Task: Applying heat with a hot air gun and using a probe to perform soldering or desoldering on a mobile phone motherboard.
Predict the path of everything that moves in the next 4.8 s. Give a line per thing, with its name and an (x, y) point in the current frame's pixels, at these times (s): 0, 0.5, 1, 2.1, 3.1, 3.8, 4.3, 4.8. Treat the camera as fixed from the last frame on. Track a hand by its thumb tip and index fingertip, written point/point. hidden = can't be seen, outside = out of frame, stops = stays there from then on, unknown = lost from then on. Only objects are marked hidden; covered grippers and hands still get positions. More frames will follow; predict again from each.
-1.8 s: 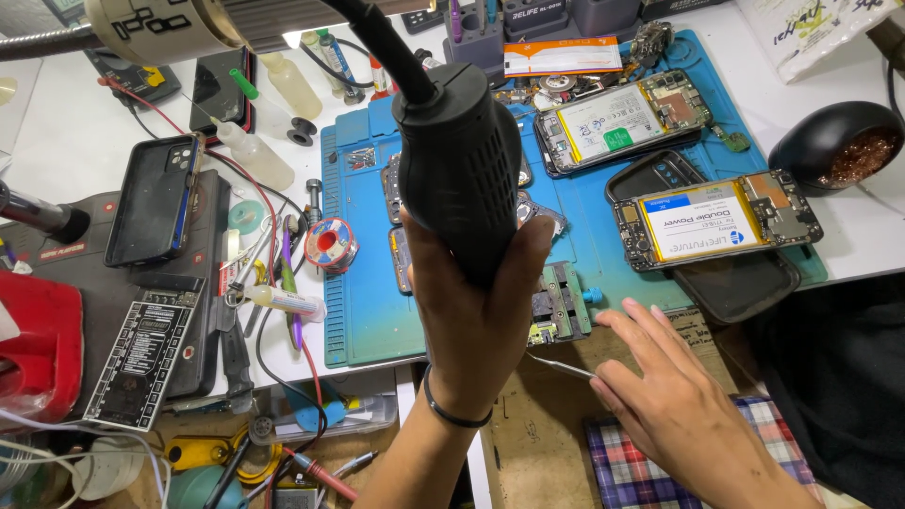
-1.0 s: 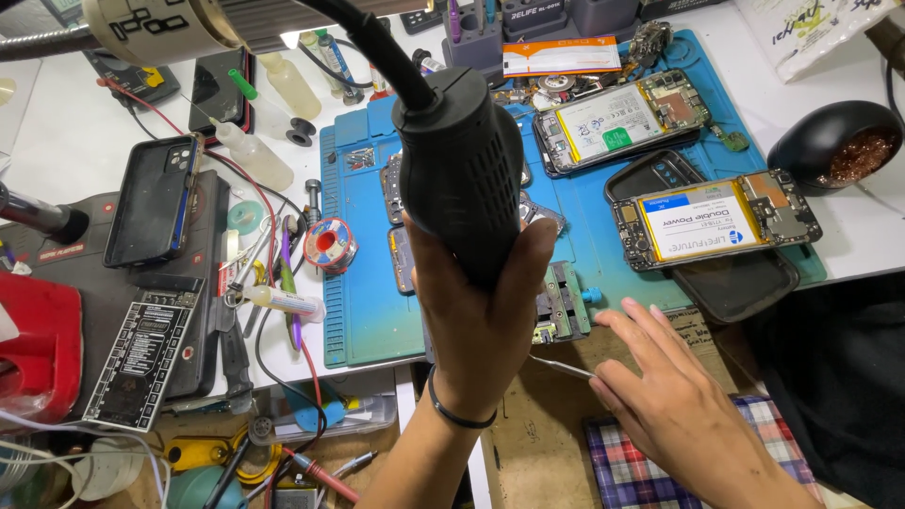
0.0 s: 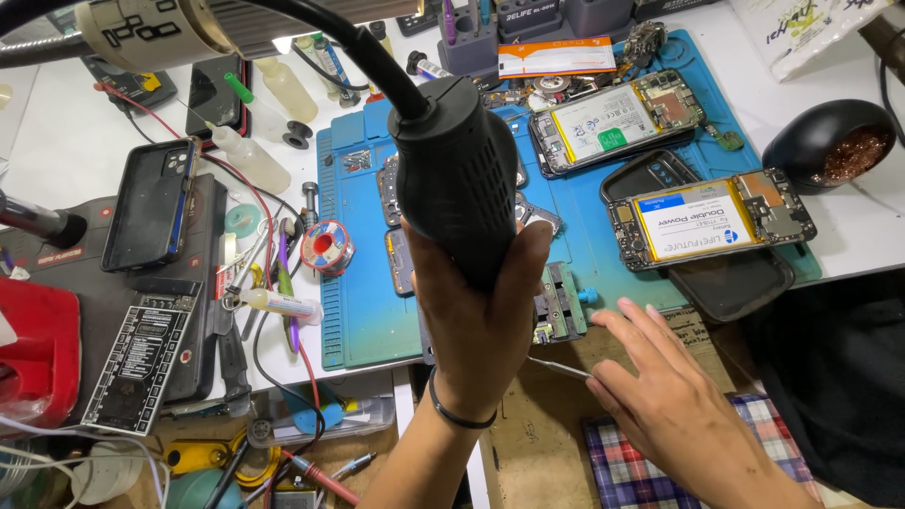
black hot air gun: (455, 181) (446, 175) (448, 171) (444, 171) (444, 172) (465, 179) (438, 171) (464, 177)
left hand: (536, 233)/(466, 187) (529, 230)/(449, 182) (533, 228)/(454, 175) (525, 224)/(445, 179) (525, 226)/(445, 181) (545, 232)/(470, 188) (522, 221)/(446, 181) (543, 230)/(476, 192)

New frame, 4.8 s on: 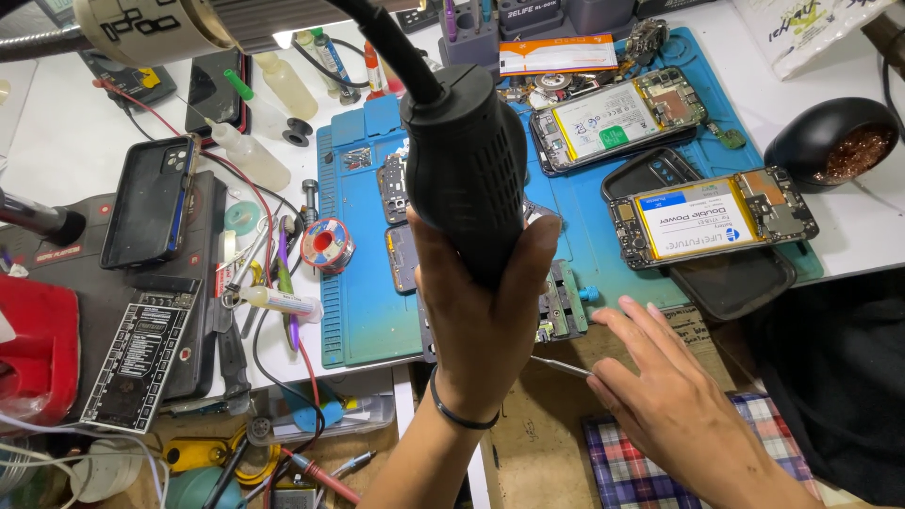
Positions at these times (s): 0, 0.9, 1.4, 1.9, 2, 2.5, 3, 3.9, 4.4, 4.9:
black hot air gun: (465, 174) (458, 172) (440, 172) (452, 172) (445, 173) (439, 169) (435, 174) (436, 172) (448, 169) (438, 168)
left hand: (544, 227)/(477, 189) (540, 224)/(474, 190) (524, 221)/(448, 176) (535, 224)/(466, 189) (530, 225)/(459, 181) (523, 220)/(452, 182) (522, 219)/(452, 172) (522, 218)/(457, 187) (528, 221)/(466, 199) (521, 217)/(455, 189)

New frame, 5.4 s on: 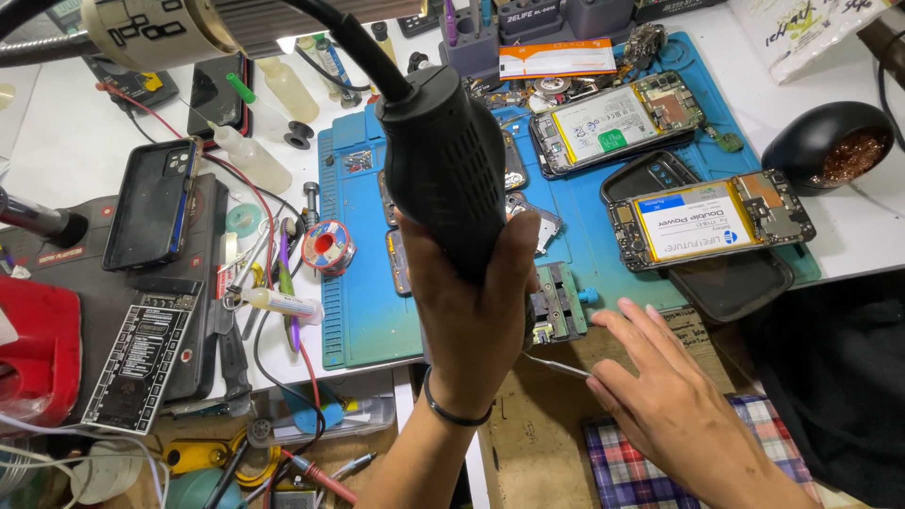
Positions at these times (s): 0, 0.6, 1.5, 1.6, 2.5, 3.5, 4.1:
left hand: (526, 221)/(474, 202) (521, 219)/(455, 190) (524, 222)/(463, 202) (526, 222)/(468, 206) (528, 222)/(463, 197) (526, 225)/(458, 194) (528, 225)/(451, 181)

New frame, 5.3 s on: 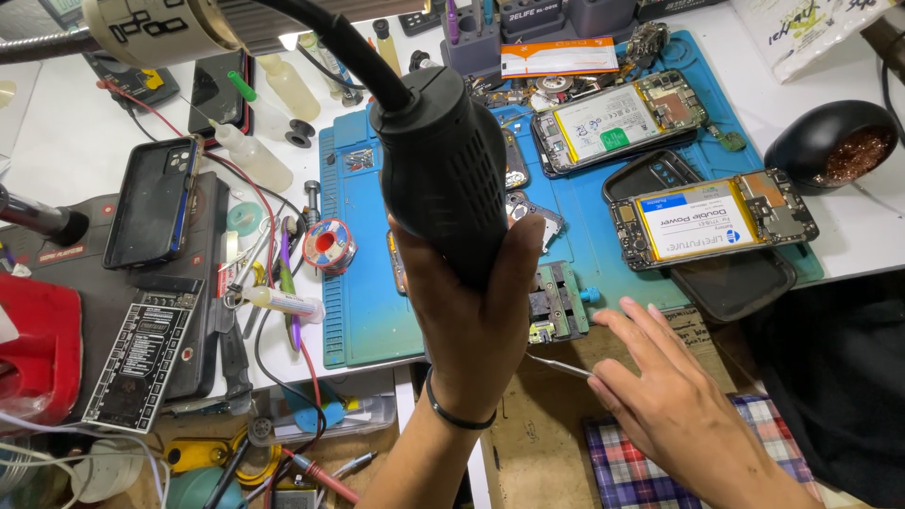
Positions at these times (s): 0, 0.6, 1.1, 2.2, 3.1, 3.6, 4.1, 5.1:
left hand: (528, 224)/(433, 170) (530, 224)/(438, 175) (524, 222)/(447, 182) (525, 220)/(449, 183) (528, 221)/(456, 187) (529, 225)/(451, 185) (540, 228)/(467, 191) (540, 229)/(461, 190)

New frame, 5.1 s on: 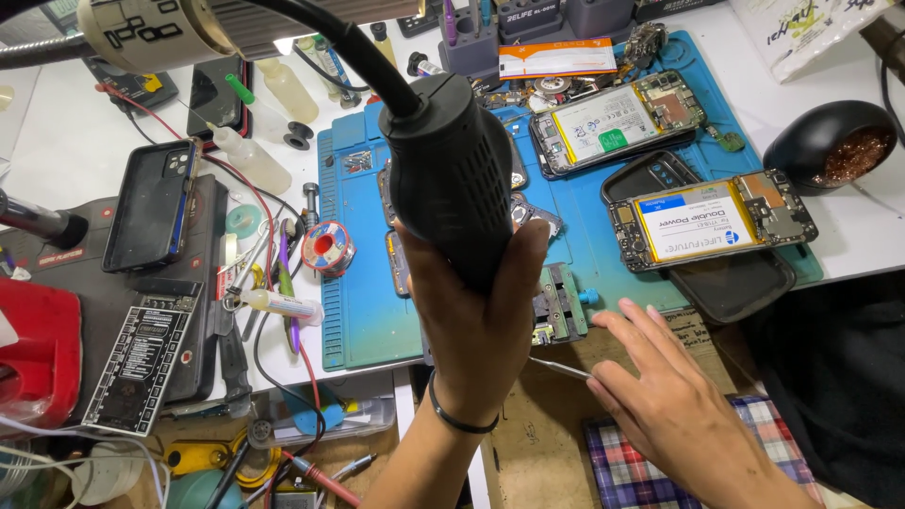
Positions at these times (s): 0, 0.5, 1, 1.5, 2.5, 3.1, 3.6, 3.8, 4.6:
black hot air gun: (451, 182) (441, 180) (437, 176) (454, 181) (450, 178) (431, 177) (409, 210) (384, 220) (341, 218)
thin metal probe: (564, 368) (564, 368) (564, 368) (563, 368) (564, 368) (565, 371) (565, 377) (566, 379) (566, 393)
left hand: (536, 231)/(458, 191) (524, 225)/(437, 177) (521, 225)/(449, 193) (537, 232)/(468, 198) (533, 228)/(462, 196) (522, 222)/(445, 176) (521, 245)/(455, 214) (507, 244)/(468, 233) (486, 224)/(471, 245)
right hand: (594, 382)/(614, 391) (595, 383)/(616, 392) (595, 383)/(616, 394) (594, 382)/(617, 393) (595, 381)/(615, 391) (596, 385)/(616, 392) (597, 385)/(616, 399) (594, 384)/(616, 405) (596, 410)/(592, 406)

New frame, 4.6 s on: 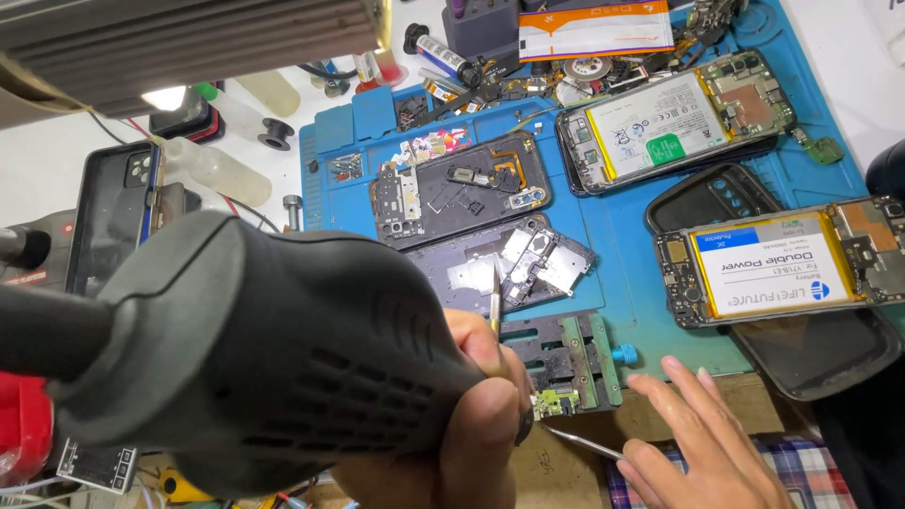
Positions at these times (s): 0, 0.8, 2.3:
black hot air gun: (283, 361) (327, 349) (337, 352)
left hand: (500, 380)/(478, 362) (538, 386)/(359, 317) (547, 388)/(405, 311)
right hand: (624, 469)/(620, 465) (624, 459)/(630, 474) (625, 456)/(637, 477)

